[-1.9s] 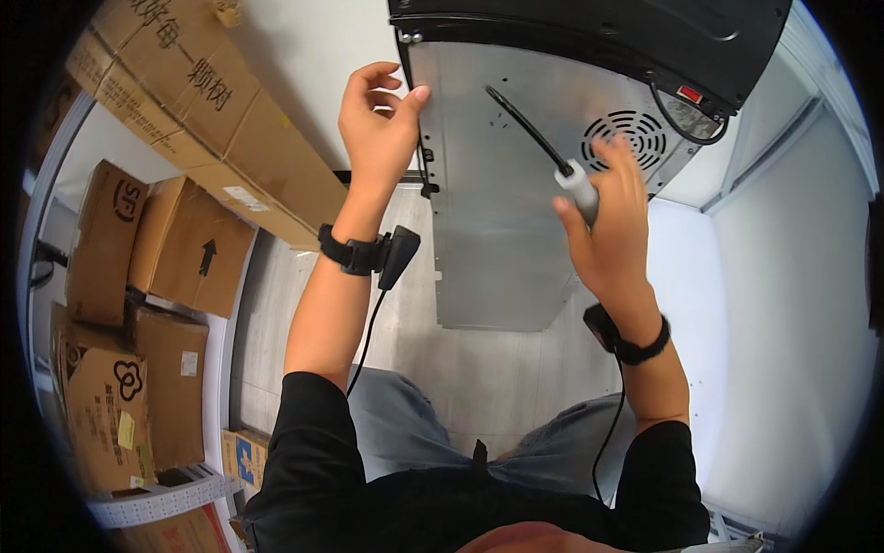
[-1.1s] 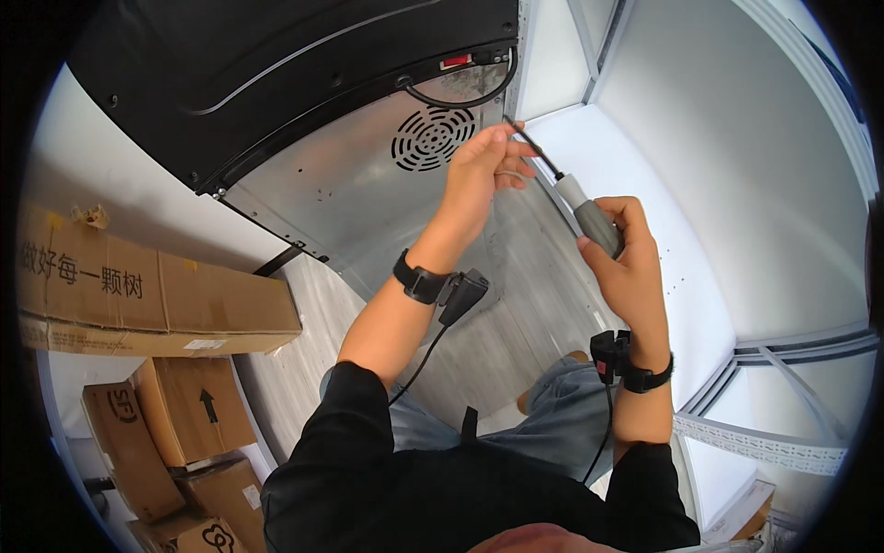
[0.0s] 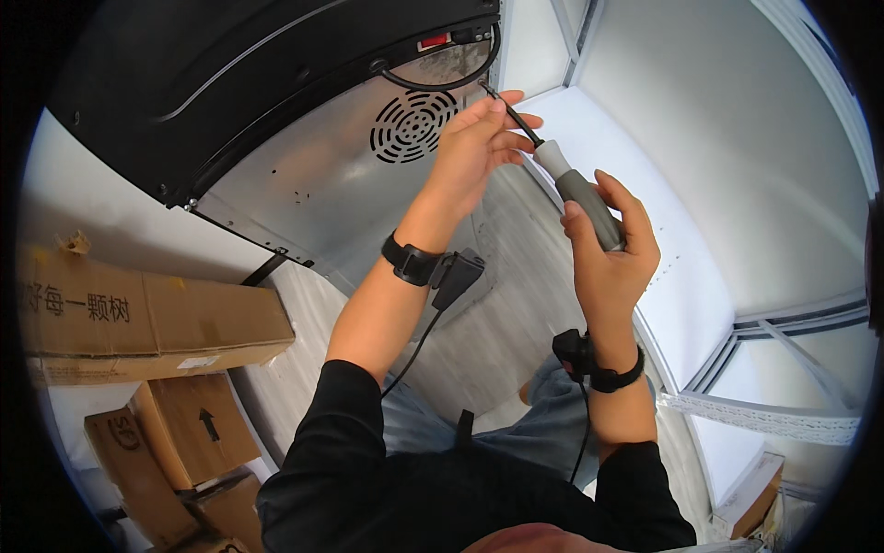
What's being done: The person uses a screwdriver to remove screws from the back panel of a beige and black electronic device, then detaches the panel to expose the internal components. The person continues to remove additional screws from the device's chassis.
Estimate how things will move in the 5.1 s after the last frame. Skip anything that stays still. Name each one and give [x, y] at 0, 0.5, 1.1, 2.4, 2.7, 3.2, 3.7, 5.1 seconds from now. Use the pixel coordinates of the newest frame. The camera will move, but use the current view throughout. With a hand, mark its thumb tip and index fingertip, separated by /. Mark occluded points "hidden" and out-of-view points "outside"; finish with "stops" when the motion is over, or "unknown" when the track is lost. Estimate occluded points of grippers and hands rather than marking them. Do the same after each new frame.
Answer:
gray-handled screwdriver: [554, 160] [556, 153] [545, 161] [541, 164] [541, 163] [489, 209] [298, 312] [269, 311]
left hand: [500, 100]/[521, 97] [505, 96]/[524, 104] [506, 98]/[521, 106] [481, 88]/[514, 87] [481, 87]/[511, 85] [417, 140]/[453, 128] [265, 239]/[281, 202] [252, 240]/[268, 230]
right hand: [572, 207]/[598, 180] [592, 218]/[630, 181] [577, 227]/[627, 192] [564, 213]/[590, 189] [567, 216]/[590, 195] [535, 254]/[555, 225] [345, 379]/[322, 349] [315, 399]/[299, 339]

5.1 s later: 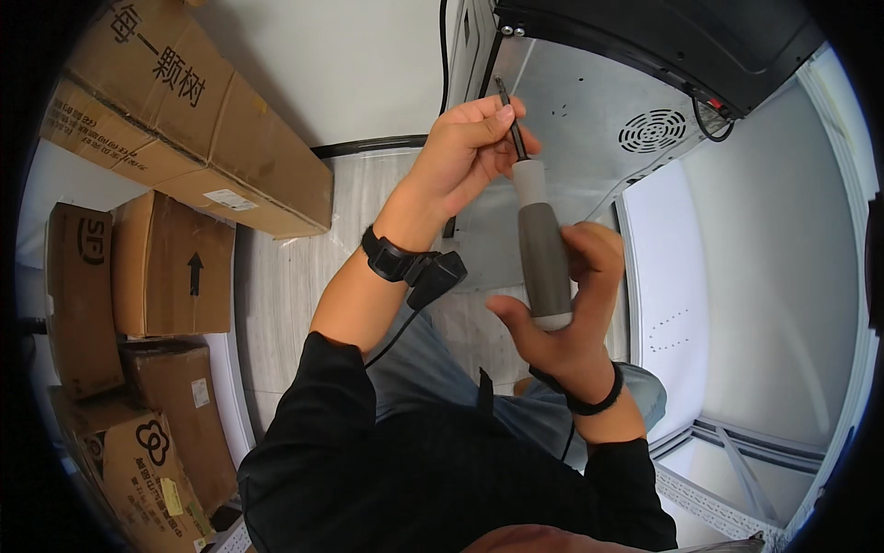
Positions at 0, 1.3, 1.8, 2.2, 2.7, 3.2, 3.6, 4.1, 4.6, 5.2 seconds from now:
gray-handled screwdriver: [530, 184] [527, 195] [521, 194] [522, 194] [603, 229] [685, 277] [682, 328] [671, 341] [667, 301] [622, 242]
small metal screw: hidden hidden hidden hidden hidden hidden [680, 304] [675, 282] [669, 258] [598, 207]
left hand: [509, 107]/[526, 112] [509, 98]/[522, 114] [496, 87]/[528, 106] [491, 80]/[527, 97] [542, 134]/[566, 156] [635, 242]/[636, 246] [652, 297]/[652, 292] [664, 301]/[664, 296] [658, 254]/[659, 258] [581, 204]/[588, 206]
right hand: [496, 300]/[575, 230] [528, 276]/[572, 214] [514, 270]/[545, 226] [515, 273]/[545, 229] [628, 277]/[624, 240] [694, 290]/[691, 284] [682, 336]/[679, 334] [671, 349]/[666, 347] [672, 312]/[669, 306] [635, 251]/[629, 244]

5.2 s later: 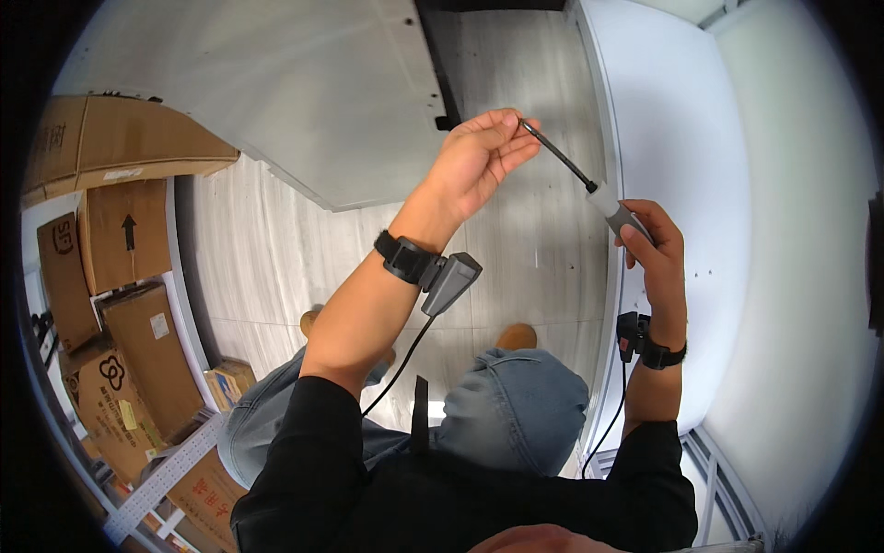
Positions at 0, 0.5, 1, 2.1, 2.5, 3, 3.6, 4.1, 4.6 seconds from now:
gray-handled screwdriver: [604, 200] [539, 108] [499, 74] [432, 62] [450, 54] [421, 35] [414, 4] outside [475, 50]
small metal screw: [521, 120] [351, 30] outside outside hidden hidden hidden hidden hidden
left hand: [506, 115]/[522, 120] [365, 35]/[388, 38] outside outside outside outside outside outside outside
right hand: [625, 225]/[621, 208] [601, 167]/[615, 112] [524, 251]/[589, 163] [415, 261]/[473, 190] [424, 259]/[503, 174] [410, 268]/[480, 169] [349, 286]/[537, 161] [383, 268]/[632, 220] [485, 238]/[538, 166]

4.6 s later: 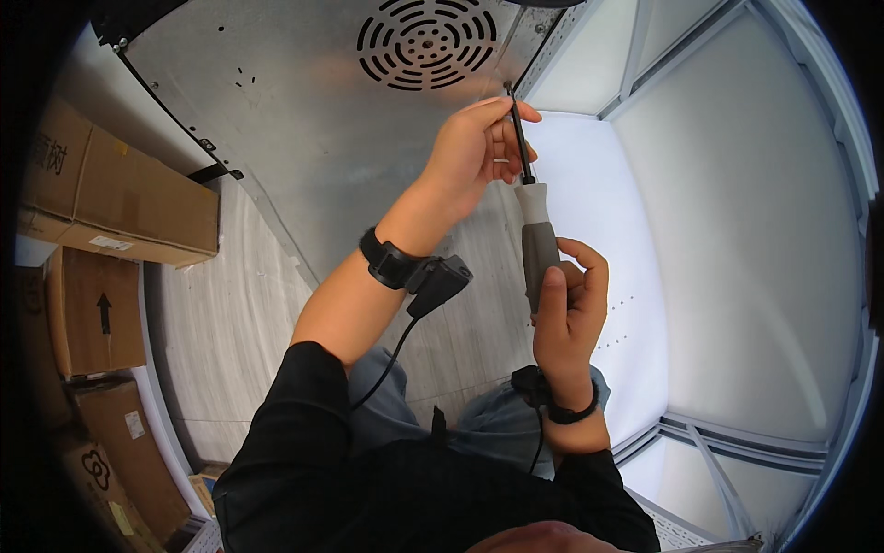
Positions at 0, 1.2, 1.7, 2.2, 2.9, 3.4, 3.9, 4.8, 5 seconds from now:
gray-handled screwdriver: [533, 205] [651, 303] [633, 337] [628, 332] [568, 259] [488, 237] [282, 263] [242, 243] [241, 243]
small metal screw: hidden hidden [621, 279] [616, 272] [518, 210] [405, 188] [250, 159] [238, 134] [216, 138]
left hand: [504, 97]/[534, 122] [617, 251]/[614, 264] [615, 283]/[615, 272] [619, 277]/[617, 274] [509, 209]/[517, 210] [398, 188]/[409, 192] [246, 161]/[264, 160] [234, 141]/[255, 137] [229, 150]/[253, 148]
right hand: [545, 272]/[558, 245] [662, 324]/[658, 317] [635, 355]/[626, 351] [632, 349]/[624, 344] [589, 275]/[583, 265] [521, 270]/[520, 239] [298, 332]/[307, 280] [242, 309]/[262, 269] [241, 308]/[262, 269]

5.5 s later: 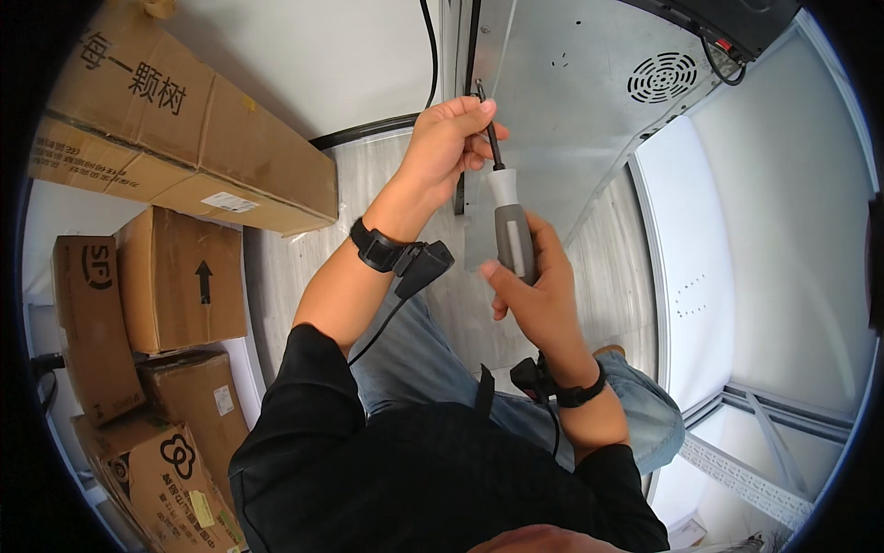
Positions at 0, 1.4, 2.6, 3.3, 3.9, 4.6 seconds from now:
gray-handled screwdriver: [504, 188] [502, 180] [725, 262] [709, 327] [699, 336] [683, 280]
small metal screw: [694, 290] [694, 290] [694, 290] [694, 290] [680, 268] [655, 231]
left hand: [489, 103]/[495, 114] [481, 88]/[505, 106] [540, 133]/[547, 129] [695, 289]/[696, 282] [695, 290]/[694, 288] [661, 227]/[662, 230]
right hand: [492, 258]/[513, 215] [495, 237]/[506, 223] [738, 299]/[733, 286] [706, 343]/[706, 333] [699, 350]/[698, 342] [690, 297]/[687, 283]

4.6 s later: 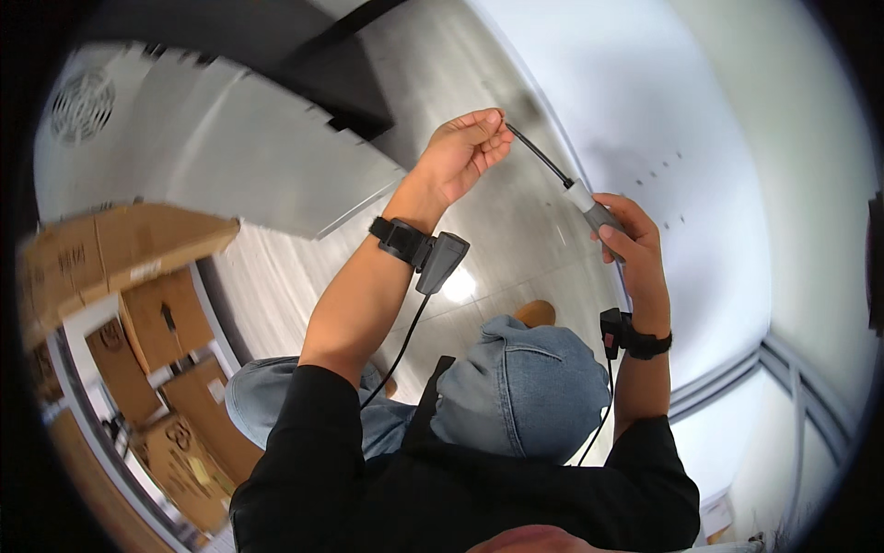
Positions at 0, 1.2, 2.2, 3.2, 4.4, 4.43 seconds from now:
gray-handled screwdriver: [580, 196] [239, 121] [244, 139] [243, 133] stops
small metal screw: [506, 123] [186, 95] [203, 52] [156, 79] stops
left hand: [495, 115]/[504, 117] [213, 75]/[224, 72] [230, 47]/[252, 28] [235, 55]/[254, 29] [239, 64]/[252, 36] [241, 63]/[254, 36]
right hand: [603, 228]/[596, 199] [275, 174]/[261, 111] [255, 208]/[267, 149] [244, 207]/[277, 148] [244, 181]/[277, 189] [246, 180]/[281, 188]

